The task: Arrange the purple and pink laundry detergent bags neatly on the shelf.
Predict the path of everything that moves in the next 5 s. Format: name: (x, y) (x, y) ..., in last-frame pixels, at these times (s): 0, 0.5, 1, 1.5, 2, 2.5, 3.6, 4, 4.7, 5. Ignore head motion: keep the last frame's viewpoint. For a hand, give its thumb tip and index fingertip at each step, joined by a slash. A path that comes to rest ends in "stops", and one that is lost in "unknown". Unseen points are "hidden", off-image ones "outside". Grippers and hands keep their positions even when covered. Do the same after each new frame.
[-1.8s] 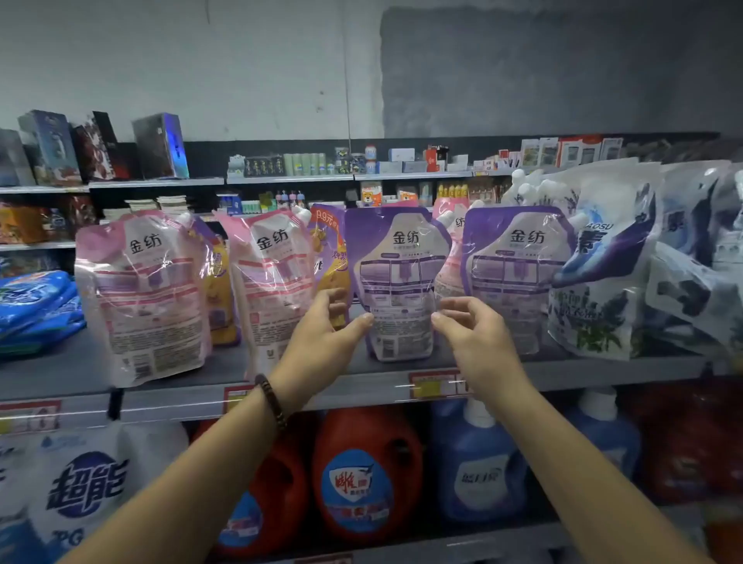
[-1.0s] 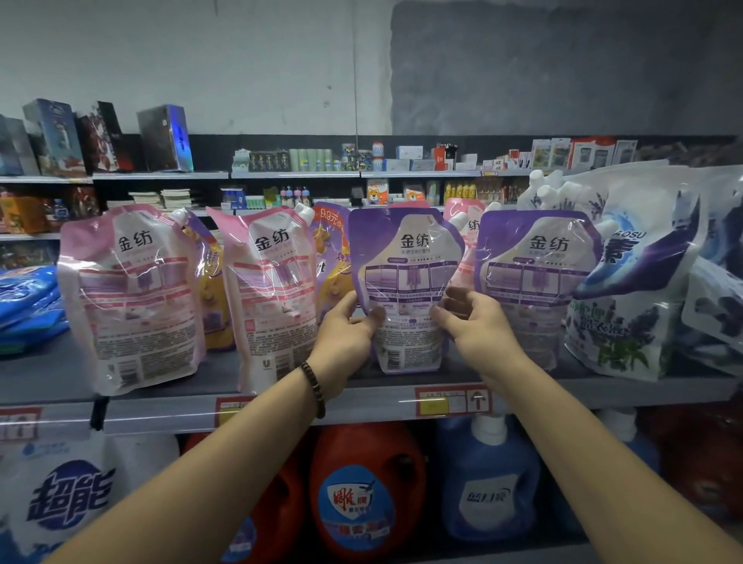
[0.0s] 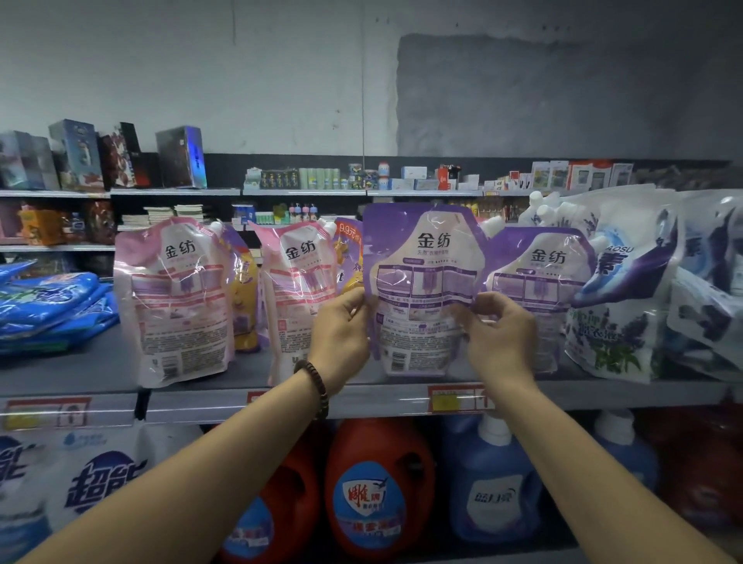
purple spouted detergent pouch: (423, 288) (347, 274) (192, 272) (92, 288) (68, 291) (76, 304) (52, 308) stops
left hand: (374, 291)/(389, 305) (277, 280)/(297, 283) (95, 281)/(121, 278) outside/(2, 285) outside outside (67, 301)/(37, 280) (201, 302)/(197, 275) (288, 297)/(268, 288) (289, 298)/(285, 297)
right hand: (452, 300)/(461, 306) (378, 283)/(391, 289) (203, 280)/(215, 288) (82, 296)/(92, 304) (69, 304)/(59, 307) (75, 310)/(76, 306) (107, 311)/(99, 314) (217, 298)/(205, 298) (334, 302)/(333, 298) (332, 303)/(330, 295)

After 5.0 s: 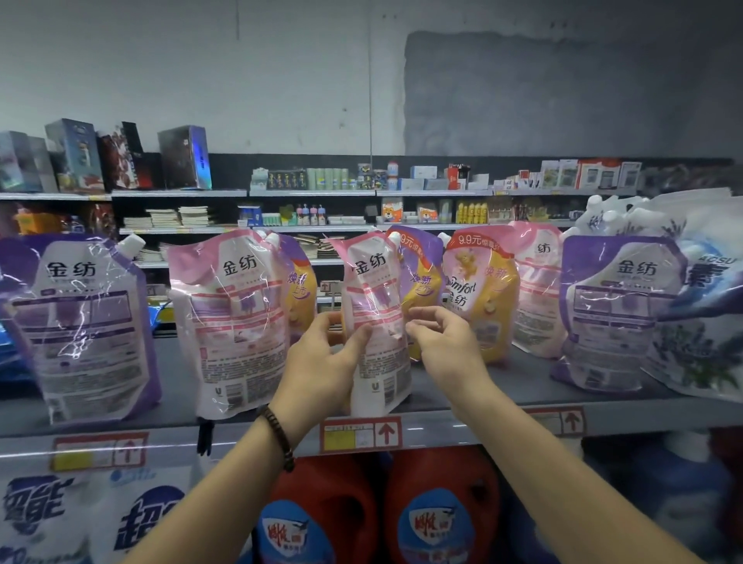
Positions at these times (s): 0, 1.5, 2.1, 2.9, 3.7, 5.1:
pink spouted detergent pouch: (374, 322) (437, 304) (504, 303) (516, 310) (521, 302) (521, 302)
left hand: (369, 319)/(359, 317) (404, 300)/(426, 308) (463, 303)/(467, 320) (470, 303)/(467, 306) (648, 363)/(614, 325) (575, 326)/(600, 329)
right hand: (408, 322)/(406, 313) (483, 299)/(476, 302) (553, 308)/(546, 308) (571, 321)/(566, 315) (649, 331)/(654, 328) (679, 330)/(675, 309)

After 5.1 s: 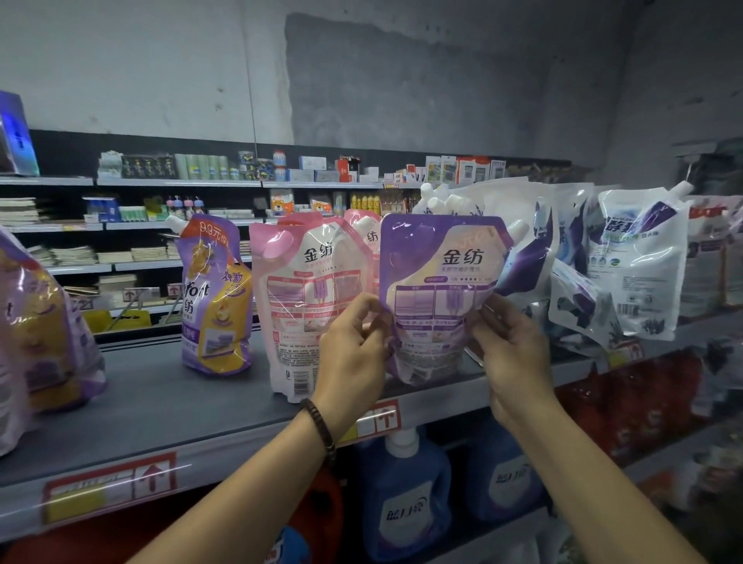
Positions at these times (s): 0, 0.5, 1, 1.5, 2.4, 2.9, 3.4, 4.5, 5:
purple spouted detergent pouch: (439, 298) (415, 275) (312, 274) (201, 292) (153, 324) (146, 323) (130, 312) stops
pink spouted detergent pouch: (9, 366) (9, 366) (9, 366) (9, 366) (9, 366) (9, 366) (9, 366) outside outside
left hand: (378, 317)/(396, 319) (342, 300)/(358, 303) (216, 290)/(222, 300) (91, 302)/(108, 309) (71, 332)/(83, 333) (152, 377)/(94, 321) (101, 379)/(64, 331) outside outside
right hand: (470, 313)/(469, 292) (449, 290)/(462, 261) (352, 285)/(363, 251) (255, 274)/(277, 265) (212, 300)/(223, 296) (172, 315)/(211, 295) (130, 337)/(151, 300) outside outside

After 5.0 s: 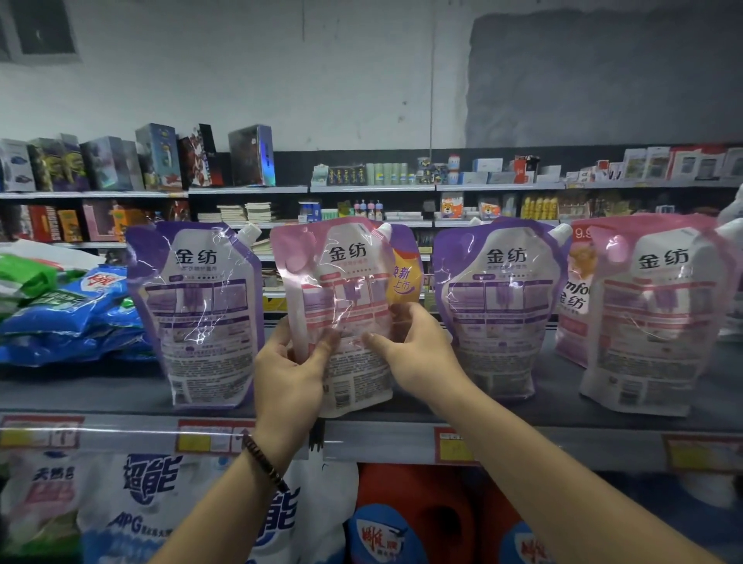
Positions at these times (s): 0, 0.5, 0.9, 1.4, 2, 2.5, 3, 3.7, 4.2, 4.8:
pink spouted detergent pouch: (338, 315) (345, 304) (430, 289) (611, 297) outside outside outside outside outside outside
left hand: (337, 332)/(328, 317) (331, 329)/(330, 310) (412, 320)/(405, 293) (592, 329)/(580, 301) outside outside outside/(721, 314) outside outside outside
right hand: (360, 333)/(379, 309) (364, 328)/(392, 302) (454, 322)/(487, 302) (640, 334)/(680, 318) outside outside outside outside outside outside

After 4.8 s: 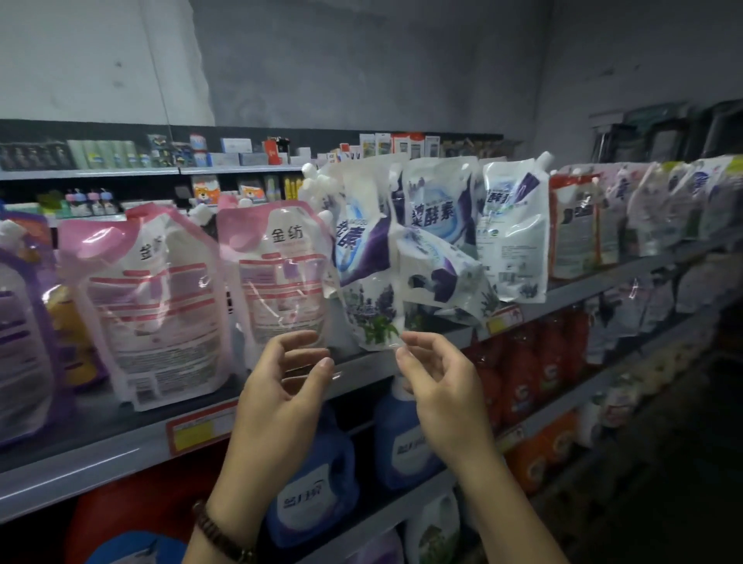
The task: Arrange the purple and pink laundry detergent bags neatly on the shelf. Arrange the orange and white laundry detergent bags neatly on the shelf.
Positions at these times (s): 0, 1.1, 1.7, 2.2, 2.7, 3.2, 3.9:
left hand: (327, 361)/(323, 340) (633, 318)/(635, 312) (617, 261)/(620, 256) (623, 244)/(609, 240) (595, 233)/(591, 225) (613, 241)/(614, 237) (645, 303)/(644, 298)
right hand: (401, 349)/(399, 339) (712, 324)/(701, 320) (698, 276)/(688, 273) (689, 263)/(681, 261) (684, 255)/(676, 254) (669, 266)/(663, 266) (656, 288)/(652, 290)

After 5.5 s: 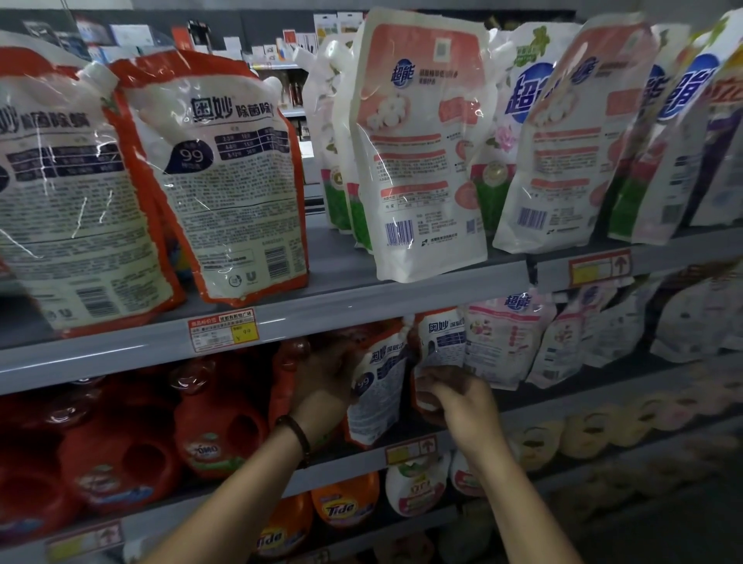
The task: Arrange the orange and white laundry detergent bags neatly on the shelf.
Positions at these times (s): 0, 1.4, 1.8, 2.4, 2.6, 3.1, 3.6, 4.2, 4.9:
orange and white detergent pouch: (374, 385) (303, 306) (270, 131) (286, 148) (287, 154) (308, 187) (309, 178) (285, 169) (289, 171)
left hand: (360, 353)/(366, 355) (201, 217)/(209, 225) unknown
right hand: (424, 382)/(420, 373) (369, 193)/(372, 163) outside (319, 26)/outside (311, 28)/(290, 7) (286, 41)/(288, 57) (248, 7)/(265, 32) (237, 37)/(242, 45) (296, 204)/(314, 167)

